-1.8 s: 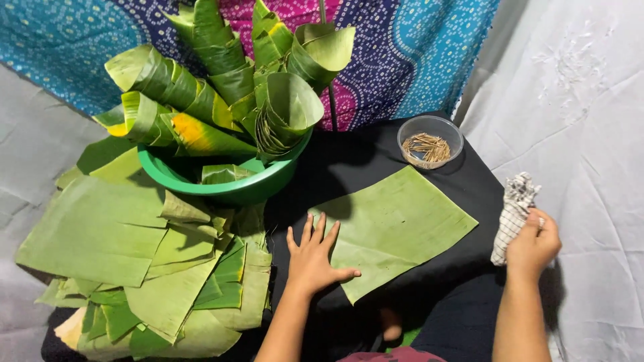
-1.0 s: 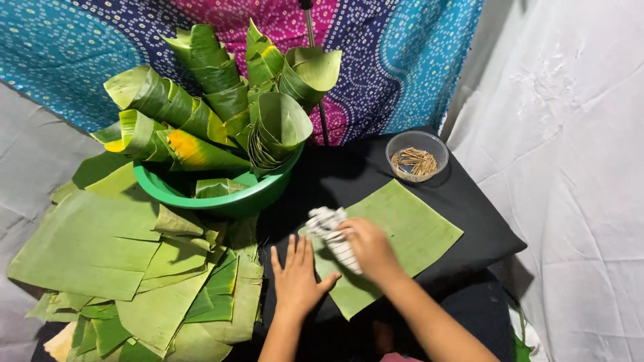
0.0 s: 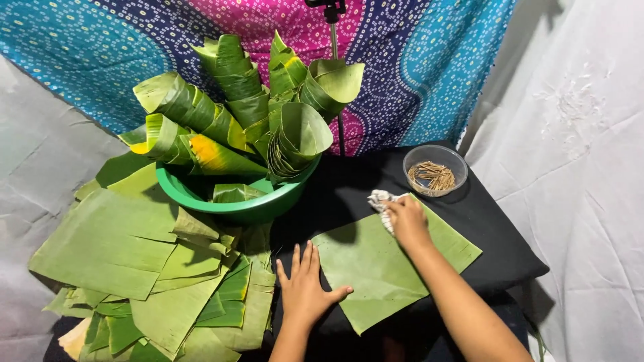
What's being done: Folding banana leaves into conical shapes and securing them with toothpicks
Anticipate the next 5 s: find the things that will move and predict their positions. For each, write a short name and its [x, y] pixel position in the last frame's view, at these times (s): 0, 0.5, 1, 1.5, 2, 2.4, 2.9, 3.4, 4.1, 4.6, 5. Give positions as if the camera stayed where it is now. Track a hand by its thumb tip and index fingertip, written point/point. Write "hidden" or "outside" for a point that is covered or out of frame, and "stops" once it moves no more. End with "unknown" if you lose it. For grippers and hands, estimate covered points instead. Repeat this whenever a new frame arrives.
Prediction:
white checkered cloth: [385, 206] [371, 220] [367, 236] [386, 237] [367, 257] [434, 226] [345, 251] [400, 207] [389, 211] [454, 221] [478, 237]
left hand: [351, 290]/[312, 246] [351, 292]/[324, 250] [352, 302]/[320, 249] [353, 300]/[319, 248] [349, 302]/[318, 247] [349, 299]/[318, 246] [349, 301]/[318, 246] [346, 302]/[324, 251] [352, 265]/[328, 237] [340, 265]/[336, 234] [329, 341]/[346, 302]
right hand: [390, 212]/[385, 204] [374, 238]/[371, 219] [372, 255]/[360, 235] [392, 253]/[388, 234] [382, 282]/[368, 258] [432, 250]/[431, 225] [354, 269]/[344, 247] [404, 226]/[400, 204] [391, 226]/[387, 207] [457, 241]/[451, 220] [461, 304]/[449, 281]

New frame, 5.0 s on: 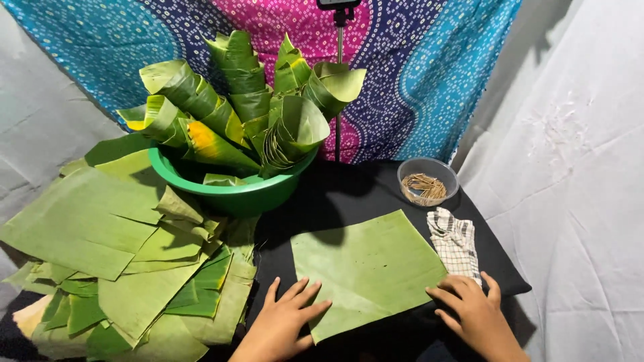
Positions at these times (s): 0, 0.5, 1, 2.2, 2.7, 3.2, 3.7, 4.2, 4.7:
white checkered cloth: [455, 244] [455, 244] [443, 225] [322, 228] [398, 217] [313, 239] [409, 219] [321, 243] [385, 240]
left hand: [308, 340]/[328, 302] [305, 259]/[315, 246] [295, 232]/[271, 212] [315, 245]/[310, 236] [306, 247]/[316, 235] [304, 247]/[302, 214] [317, 245]/[320, 233] stops
right hand: [441, 313]/[430, 290] [462, 281]/[431, 262] [426, 246]/[435, 224] [331, 236]/[333, 233] [398, 228]/[403, 219] [318, 256]/[309, 235] [412, 232]/[408, 213] [326, 262]/[318, 241] [391, 253]/[382, 231]

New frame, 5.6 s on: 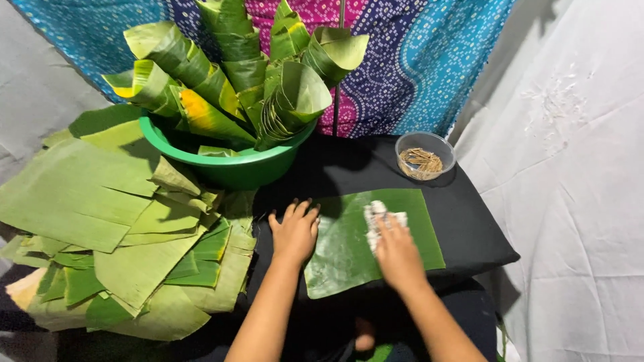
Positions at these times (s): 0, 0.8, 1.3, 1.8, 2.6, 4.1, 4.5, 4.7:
white checkered cloth: [381, 221] [470, 219] stops
banana leaf sheet: [370, 239] [370, 239] [366, 246] [363, 207] [372, 240] [406, 266] [387, 281] [370, 263]
left hand: [316, 222]/[319, 209] [349, 321]/[347, 251] [310, 287]/[319, 266] [350, 302]/[342, 286] [359, 313]/[347, 263] [343, 301]/[354, 269] [325, 284]/[342, 256] [309, 270]/[326, 245]
right hand: [383, 242]/[378, 219] [415, 284]/[426, 238] [442, 273]/[433, 261] [399, 284]/[402, 260] [371, 298]/[363, 277] unknown

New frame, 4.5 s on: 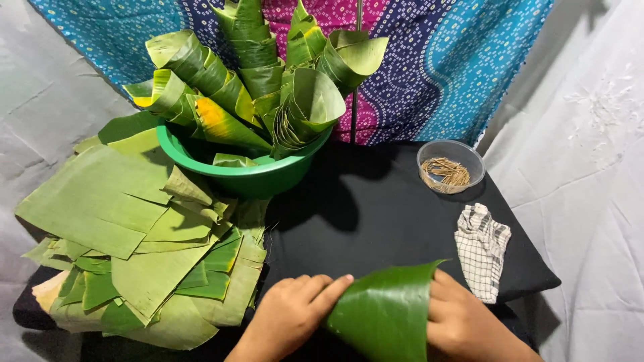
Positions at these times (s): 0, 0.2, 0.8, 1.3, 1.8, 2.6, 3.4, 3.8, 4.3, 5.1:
banana leaf sheet: [387, 310] [371, 288] [397, 283] [392, 289] [383, 267] [380, 272] [332, 220] [367, 225] [360, 227] [364, 200]
left hand: [328, 301]/[346, 273] [312, 285]/[330, 261] [353, 330]/[356, 275] [343, 326]/[346, 281] [342, 303]/[334, 261] [349, 361]/[362, 287] [328, 286]/[335, 262] [367, 294]/[347, 259] [378, 254]/[399, 246] [382, 211]/[379, 205]

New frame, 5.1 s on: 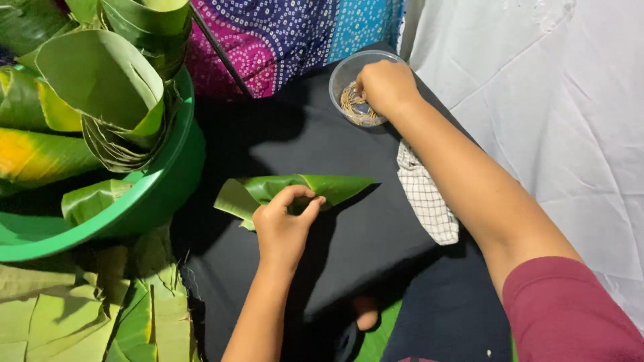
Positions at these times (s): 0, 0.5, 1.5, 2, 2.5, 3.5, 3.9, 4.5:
banana leaf sheet: [294, 193] [293, 195] [293, 197] [291, 195] [274, 198] [278, 194] [299, 187] [293, 187]
left hand: [318, 203]/[311, 197] [314, 201]/[305, 198] [314, 200]/[307, 198] [314, 201]/[307, 199] [299, 196]/[290, 193] [304, 188]/[302, 178] [320, 190]/[308, 180] [317, 190]/[304, 179]
right hand: [370, 92]/[366, 93] [381, 80]/[380, 84] [378, 83]/[382, 86] [371, 86]/[372, 90] [326, 196]/[331, 199] [329, 192]/[326, 188] [333, 189]/[332, 188] [331, 192]/[332, 189]

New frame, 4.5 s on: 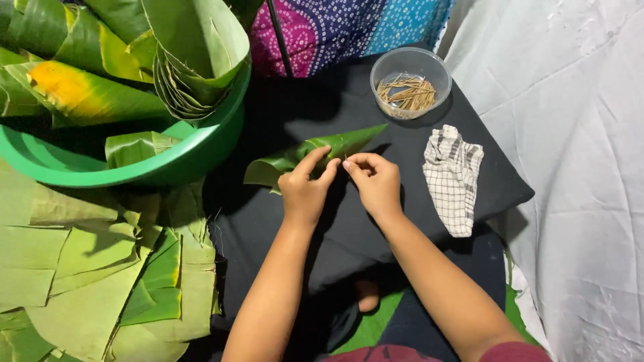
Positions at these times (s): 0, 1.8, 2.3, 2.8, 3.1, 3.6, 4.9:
banana leaf sheet: [310, 156] outside outside outside outside outside [211, 2]
green basin of leaf cones: [125, 127] [125, 127] [125, 127] [142, 119] [143, 120] [135, 120] [145, 117]
left hand: [338, 161]/[330, 147] [248, 21]/outside [205, 22]/outside [143, 147]/[140, 146] [129, 154]/[143, 165] [134, 157]/[147, 162] [193, 142]/[183, 166]
right hand: [348, 167]/[349, 164] [273, 28]/outside [201, 51]/outside [251, 87]/[276, 60] [247, 89]/[273, 58] [242, 85]/[262, 41] outside

